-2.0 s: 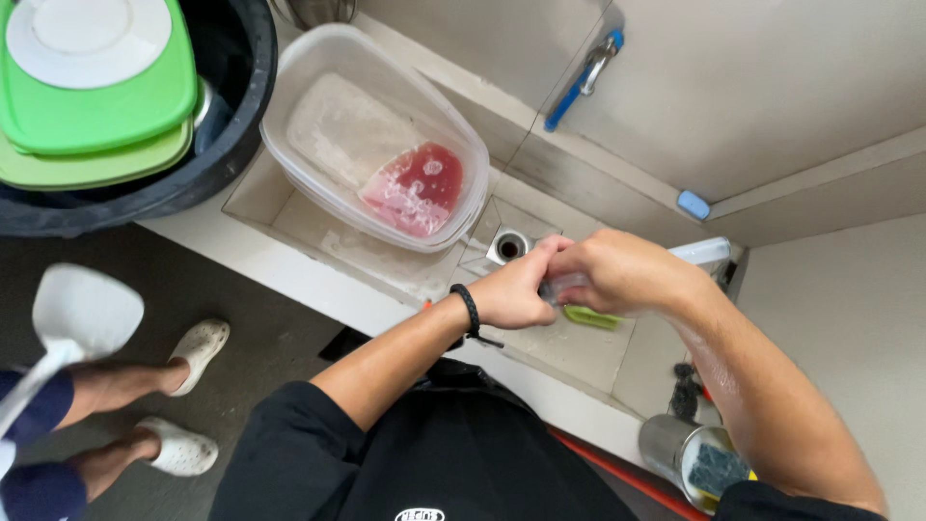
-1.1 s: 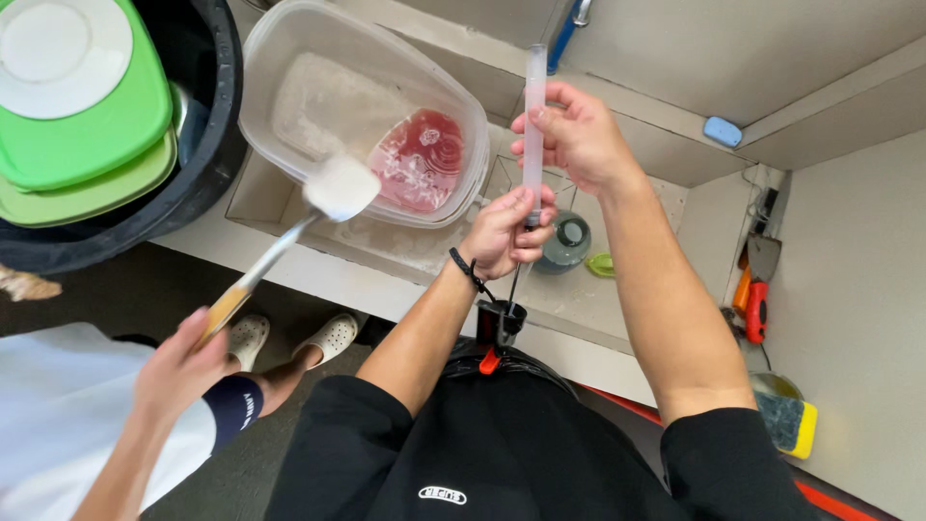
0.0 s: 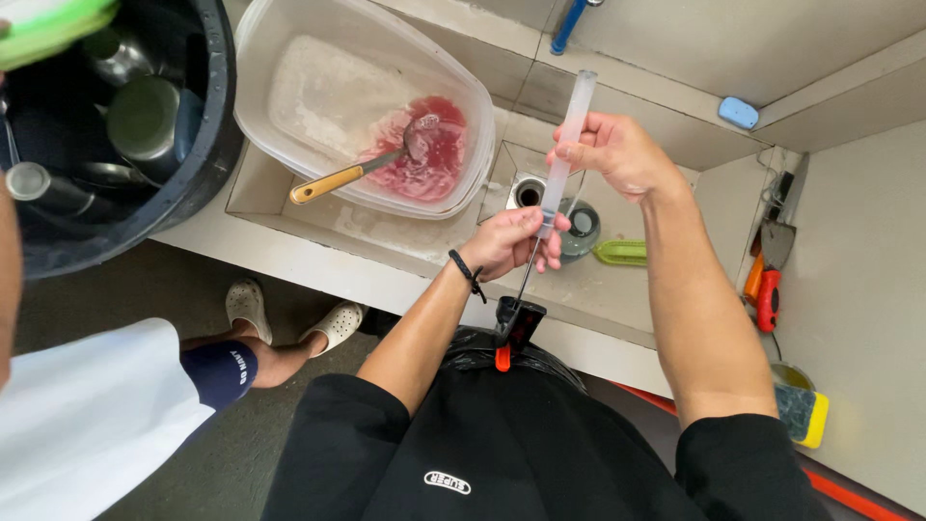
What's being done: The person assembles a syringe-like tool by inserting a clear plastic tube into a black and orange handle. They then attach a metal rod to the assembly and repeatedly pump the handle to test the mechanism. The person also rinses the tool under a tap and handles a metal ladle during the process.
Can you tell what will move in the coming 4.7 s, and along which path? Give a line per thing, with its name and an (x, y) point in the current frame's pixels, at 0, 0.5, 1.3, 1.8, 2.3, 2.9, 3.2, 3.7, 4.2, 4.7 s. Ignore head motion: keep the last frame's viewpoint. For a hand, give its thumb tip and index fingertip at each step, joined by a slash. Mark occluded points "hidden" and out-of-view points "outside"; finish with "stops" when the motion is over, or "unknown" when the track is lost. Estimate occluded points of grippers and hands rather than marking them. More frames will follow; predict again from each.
black and orange sprayer head: (517, 323) (518, 323) (515, 299) (513, 315) (497, 318) (509, 302) (516, 290) (528, 283) (532, 277) (521, 266)
clear plastic pump tube: (566, 152) (572, 164) (555, 202) (569, 204) (571, 206) (604, 230) (610, 263) (614, 304) (633, 309) (621, 309)
left hand: (536, 213)/(563, 227) (536, 229)/(555, 242) (525, 255)/(538, 267) (542, 279)/(538, 267) (547, 276)/(524, 260) (511, 303)/(512, 283) (532, 308)/(537, 273) (536, 311)/(552, 259) (558, 307)/(555, 268) (549, 292)/(550, 267)
right hand: (564, 150)/(559, 138) (567, 171)/(563, 163) (547, 210)/(541, 202) (552, 227)/(548, 192) (574, 224)/(556, 187) (586, 248)/(586, 224) (567, 286)/(577, 262) (560, 299)/(576, 274) (564, 299)/(590, 279) (569, 327)/(592, 272)

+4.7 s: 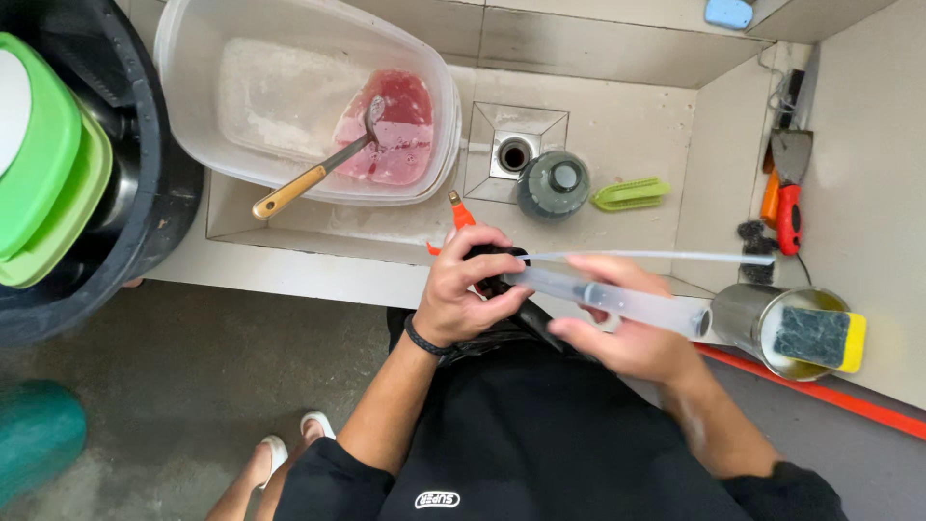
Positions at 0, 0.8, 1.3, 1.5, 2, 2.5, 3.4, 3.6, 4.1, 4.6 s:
clear plastic pump tube: (608, 298) (609, 310) (608, 301) (608, 297) (607, 296) (609, 290) (613, 300) (615, 294) (603, 273) (575, 286)
left hand: (526, 292)/(519, 267) (521, 292)/(507, 267) (516, 287)/(499, 262) (517, 287)/(499, 263) (519, 285)/(501, 259) (521, 287)/(491, 232) (515, 286)/(467, 247) (516, 286)/(468, 247) (529, 278)/(498, 234) (534, 283)/(530, 241)
right hand: (552, 327)/(570, 262) (649, 352)/(681, 318) (657, 354)/(689, 301) (664, 351)/(681, 306) (667, 353)/(682, 312) (651, 346)/(676, 294) (673, 351)/(679, 315) (653, 349)/(676, 311) (633, 308)/(647, 274) (584, 298)/(606, 296)

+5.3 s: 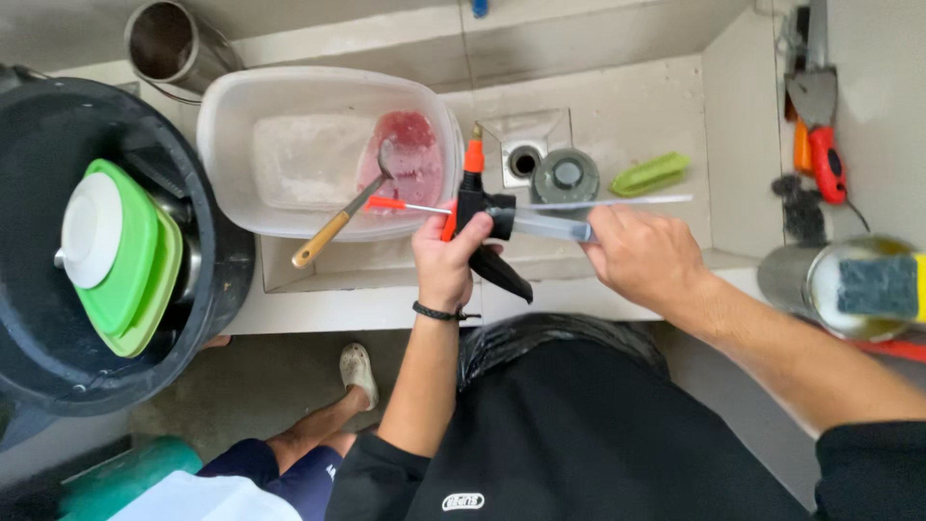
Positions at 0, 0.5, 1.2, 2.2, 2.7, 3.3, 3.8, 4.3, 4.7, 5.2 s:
black and orange sprayer head: (475, 214) (473, 203) (486, 211) (469, 200) (455, 195) (447, 194) (397, 196) (395, 206) (390, 204) (490, 170)
clear plastic pump tube: (576, 230) (563, 239) (561, 268) (524, 266) (516, 257) (488, 239) (522, 211) (520, 210) (519, 209) (549, 182)
left hand: (483, 223)/(476, 204) (471, 214)/(475, 197) (480, 231)/(485, 205) (443, 209)/(469, 219) (427, 204)/(456, 209) (419, 203)/(446, 212) (388, 221)/(411, 200) (395, 237)/(405, 205) (394, 233)/(409, 207) (499, 194)/(484, 176)
right hand: (587, 243)/(605, 232) (559, 246)/(582, 240) (539, 287)/(559, 288) (582, 264)/(562, 257) (626, 255)/(603, 249) (637, 250)/(623, 236) (604, 247)/(599, 220) (592, 248)/(592, 212) (593, 245)/(590, 208) (623, 233)/(623, 216)

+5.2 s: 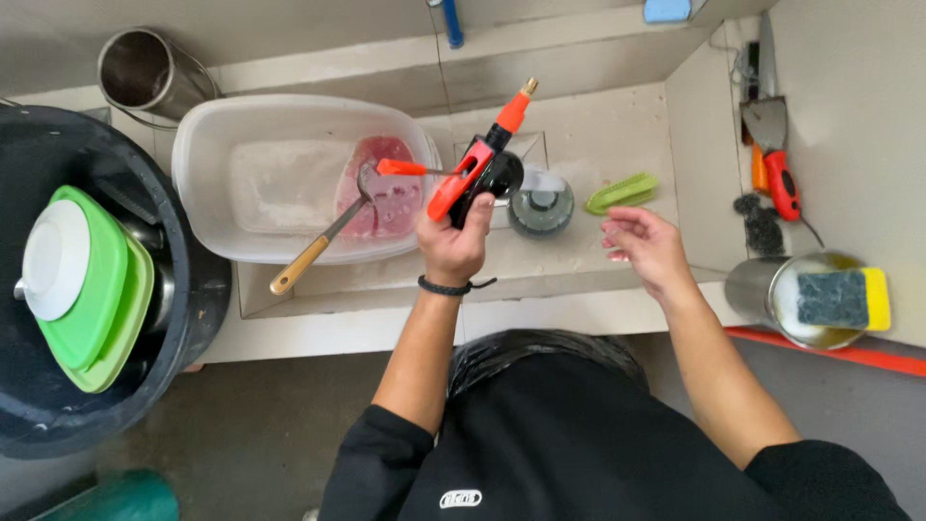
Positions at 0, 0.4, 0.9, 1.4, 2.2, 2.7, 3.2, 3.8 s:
black and orange sprayer head: (479, 171) (507, 168) (531, 158) (446, 136) (441, 158) (466, 146) (504, 139) (528, 142)
clear plastic pump tube: (538, 181) (538, 189) (533, 176) (527, 164) (515, 182) (527, 181) (535, 175) (554, 179)
left hand: (489, 194)/(473, 176) (517, 194)/(498, 174) (535, 187)/(516, 155) (453, 167)/(448, 152) (447, 172)/(437, 150) (474, 164)/(468, 146) (515, 167)/(493, 138) (533, 169)/(514, 139)
right hand: (610, 229)/(609, 211) (592, 244)/(589, 226) (579, 247)/(576, 231) (547, 214)/(562, 184) (522, 192)/(540, 183) (529, 203)/(543, 185) (644, 236)/(655, 225) (630, 255)/(638, 242)

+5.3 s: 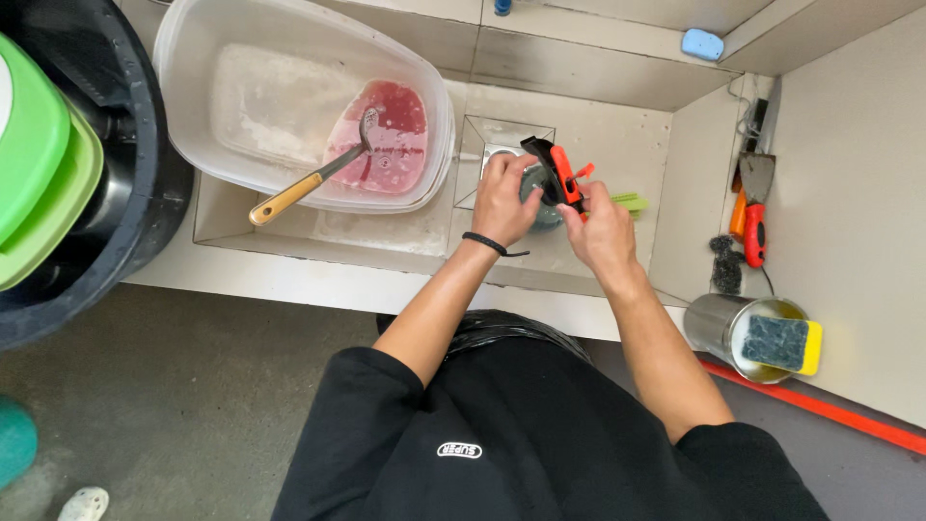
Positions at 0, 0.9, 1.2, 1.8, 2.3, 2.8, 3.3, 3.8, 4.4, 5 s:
black and orange sprayer head: (558, 174) (567, 182) (569, 176) (576, 181) (574, 184) (578, 197) (570, 181) (566, 174) (572, 170) (606, 158)
dark gray spray bottle: (538, 200) (542, 208) (540, 199) (540, 199) (548, 189) (548, 207) (542, 201) (548, 193) (552, 182) (566, 157)
left hand: (536, 193)/(529, 159) (542, 210)/(549, 170) (486, 203)/(484, 171) (491, 199)/(484, 179) (535, 212)/(524, 180) (505, 158)/(477, 121) (524, 180)/(513, 155) (536, 219)/(536, 161) (563, 206)/(551, 149) (576, 185)/(564, 125)
right hand: (561, 209)/(581, 187) (578, 205)/(556, 156) (574, 201)/(584, 156) (614, 214)/(631, 187) (614, 189)/(603, 137) (624, 270)/(617, 254) (578, 262)/(580, 247) (587, 195)/(579, 140) (560, 185)/(583, 169) (573, 161)/(593, 148)

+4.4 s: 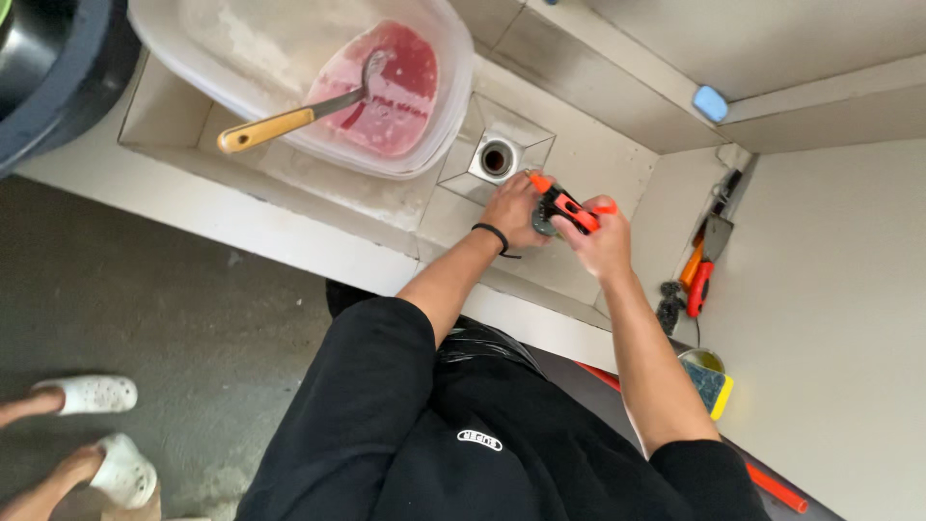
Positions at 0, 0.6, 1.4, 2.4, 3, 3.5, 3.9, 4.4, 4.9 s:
black and orange sprayer head: (569, 211) (599, 207) (587, 220) (602, 39) (561, 67) (546, 51) (552, 52) (538, 65) (536, 24)
dark gray spray bottle: (543, 214) (561, 192) (557, 217) (527, 99) (514, 129) (517, 123) (526, 139) (523, 153) (523, 108)
left hand: (548, 243)/(554, 182) (564, 225)/(572, 162) (554, 243)/(574, 182) (562, 82)/(567, 33) (549, 94)/(557, 55) (544, 74)/(536, 50) (549, 72)/(536, 61) (540, 78)/(540, 63) (541, 54)/(537, 33)
right hand: (557, 225)/(583, 216) (571, 202)/(593, 195) (569, 224)/(589, 214) (573, 43)/(582, 36) (556, 77)/(555, 69) outside (631, 20)/outside (540, 105)/(561, 75) (530, 72)/(538, 70)

